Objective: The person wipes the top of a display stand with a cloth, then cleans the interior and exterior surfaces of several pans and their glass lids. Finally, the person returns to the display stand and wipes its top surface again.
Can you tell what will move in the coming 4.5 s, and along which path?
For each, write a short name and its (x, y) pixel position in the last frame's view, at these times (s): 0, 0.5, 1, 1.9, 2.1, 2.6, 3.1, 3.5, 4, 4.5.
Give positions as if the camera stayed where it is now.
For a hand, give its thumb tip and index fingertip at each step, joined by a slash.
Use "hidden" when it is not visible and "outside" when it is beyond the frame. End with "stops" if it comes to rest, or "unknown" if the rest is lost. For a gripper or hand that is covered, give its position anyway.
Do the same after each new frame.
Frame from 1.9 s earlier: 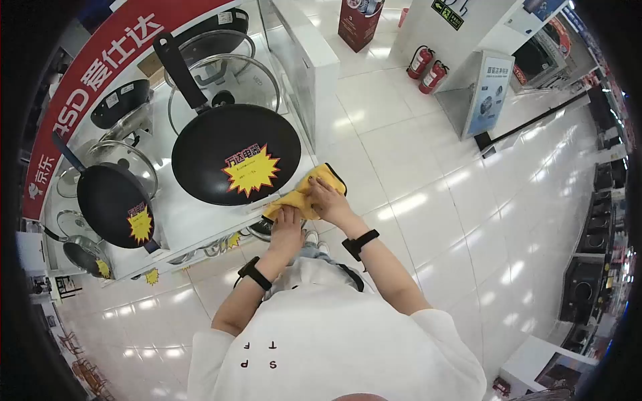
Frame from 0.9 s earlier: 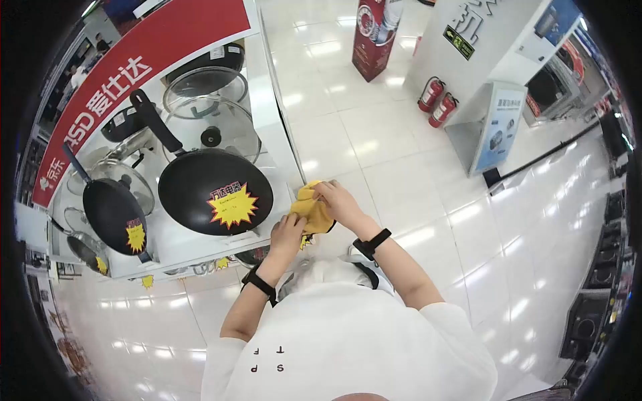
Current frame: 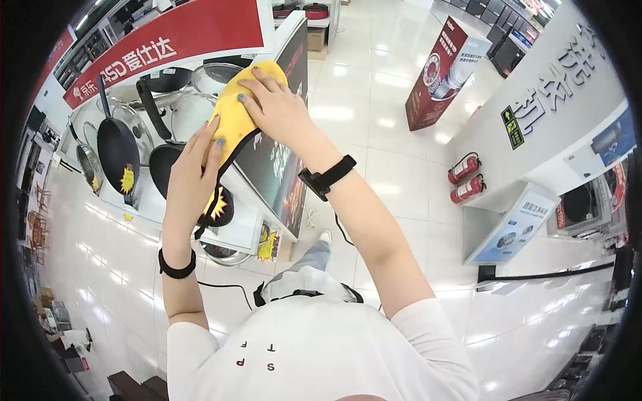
yellow cleaning cloth with black trim: (237, 118) (247, 99) (264, 73) (294, 24) (296, 21) (294, 16) (301, 21) (298, 46) (282, 79) (280, 81)
left hand: (215, 142)/(215, 117) (219, 131)/(224, 107) (266, 105)/(261, 86) (296, 35)/(285, 24) (296, 32)/(286, 22) (301, 18)/(295, 17) (306, 19)/(303, 15) (302, 48)/(299, 48) (288, 85)/(283, 90) (277, 93)/(272, 99)
right hand: (243, 102)/(245, 85) (253, 98)/(245, 80) (284, 70)/(280, 60) (299, 21)/(290, 15) (304, 18)/(295, 12) (302, 17)/(291, 11) (298, 23)/(291, 22) (296, 43)/(291, 45) (291, 69)/(285, 71) (287, 75)/(280, 80)

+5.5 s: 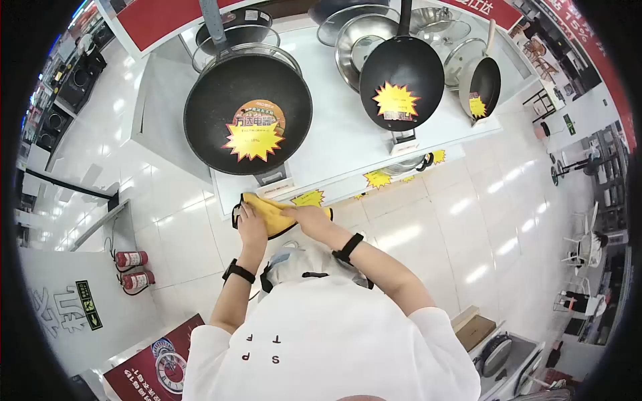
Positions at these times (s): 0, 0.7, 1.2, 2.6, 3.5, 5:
yellow cleaning cloth with black trim: (277, 216) (317, 197) (330, 183) (357, 169) (354, 128) (332, 148)
left hand: (257, 219)/(248, 203) (297, 205)/(287, 196) (320, 205)/(304, 197) (326, 189)/(333, 178) (317, 153)/(318, 141) (324, 170)/(315, 150)
right hand: (302, 218)/(283, 212) (347, 193)/(329, 188) (359, 173)/(340, 171) (391, 170)/(391, 160) (394, 124)/(387, 118) (352, 155)/(346, 137)

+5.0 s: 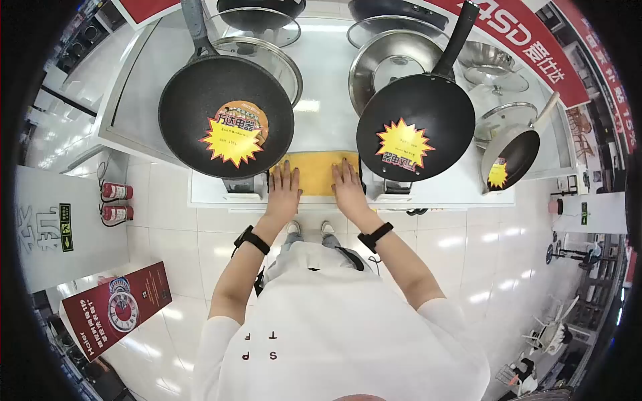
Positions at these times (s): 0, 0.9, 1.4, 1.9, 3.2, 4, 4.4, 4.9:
yellow cleaning cloth with black trim: (315, 171) (306, 156) (302, 135) (328, 168) (306, 160) (319, 165) (299, 143) (319, 198)
left hand: (299, 191)/(295, 168) (305, 191)/(296, 168) (309, 177)/(293, 154) (322, 205)/(320, 178) (306, 197)/(291, 170) (311, 197)/(305, 167) (305, 186)/(286, 161) (303, 234)/(302, 203)
right hand: (334, 186)/(335, 165) (319, 163)/(315, 146) (304, 132)/(305, 116) (342, 181)/(347, 162) (320, 176)/(316, 152) (325, 185)/(335, 158) (300, 156)/(300, 133) (336, 219)/(334, 193)

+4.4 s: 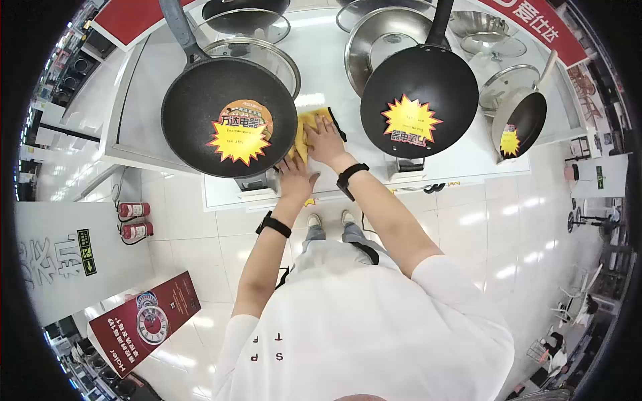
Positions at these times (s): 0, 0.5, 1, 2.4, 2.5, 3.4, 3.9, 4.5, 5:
yellow cleaning cloth with black trim: (306, 133) (333, 185) (334, 172) (391, 195) (382, 195) (383, 192) (382, 190) (461, 179) (461, 146)
left hand: (317, 175)/(295, 153) (321, 223)/(316, 192) (329, 199)/(321, 176) (380, 209)/(379, 194) (373, 210)/(372, 196) (366, 209)/(370, 184) (361, 201)/(371, 178) (438, 200)/(444, 184) (455, 176)/(450, 150)
right hand: (309, 146)/(306, 123) (352, 204)/(347, 178) (351, 186)/(348, 167) (410, 204)/(406, 193) (400, 206)/(396, 195) (408, 202)/(408, 192) (404, 202)/(402, 190) (476, 186)/(473, 174) (470, 159)/(468, 144)

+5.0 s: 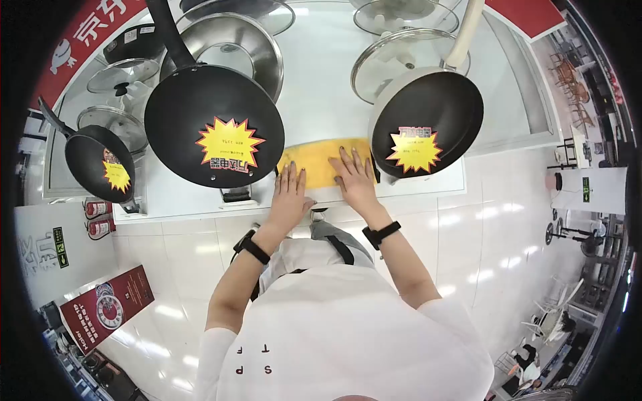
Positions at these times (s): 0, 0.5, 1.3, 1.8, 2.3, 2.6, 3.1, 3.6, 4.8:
yellow cleaning cloth with black trim: (323, 162) (314, 150) (311, 145) (312, 154) (308, 126) (332, 171) (334, 157) (339, 171) (381, 200)
left hand: (313, 202)/(302, 170) (314, 193)/(297, 165) (314, 181)/(295, 156) (310, 193)/(296, 165) (310, 167)/(290, 143) (325, 214)/(317, 181) (329, 194)/(320, 166) (328, 204)/(323, 180) (355, 215)/(365, 206)
right hand: (338, 179)/(333, 161) (329, 168)/(324, 151) (325, 161)/(320, 143) (329, 169)/(322, 151) (316, 138)/(314, 123) (348, 185)/(349, 170) (347, 173)/(353, 157) (353, 186)/(357, 171) (402, 211)/(401, 202)

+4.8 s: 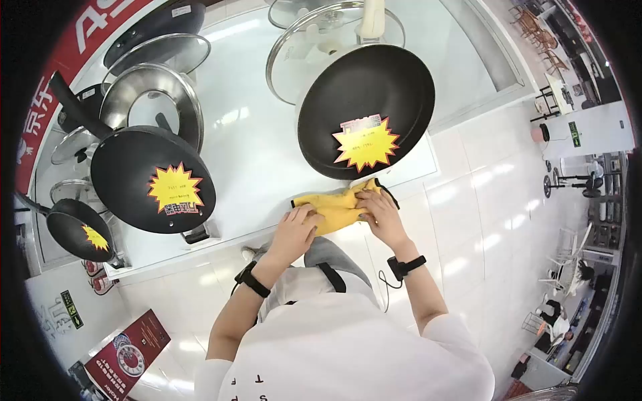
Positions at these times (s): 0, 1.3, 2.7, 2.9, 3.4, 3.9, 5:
yellow cleaning cloth with black trim: (338, 209) (163, 280) (115, 280) (115, 281) (95, 283) hidden (45, 272)
left hand: (313, 230)/(321, 219) (161, 290)/(155, 280) (114, 284)/(113, 277) (113, 283)/(113, 278) (94, 282)/(93, 280) unknown
right hand: (365, 214)/(361, 205) (177, 284)/(170, 280) (121, 290)/(116, 284) (122, 291)/(116, 284) (100, 293)/(97, 287) unknown

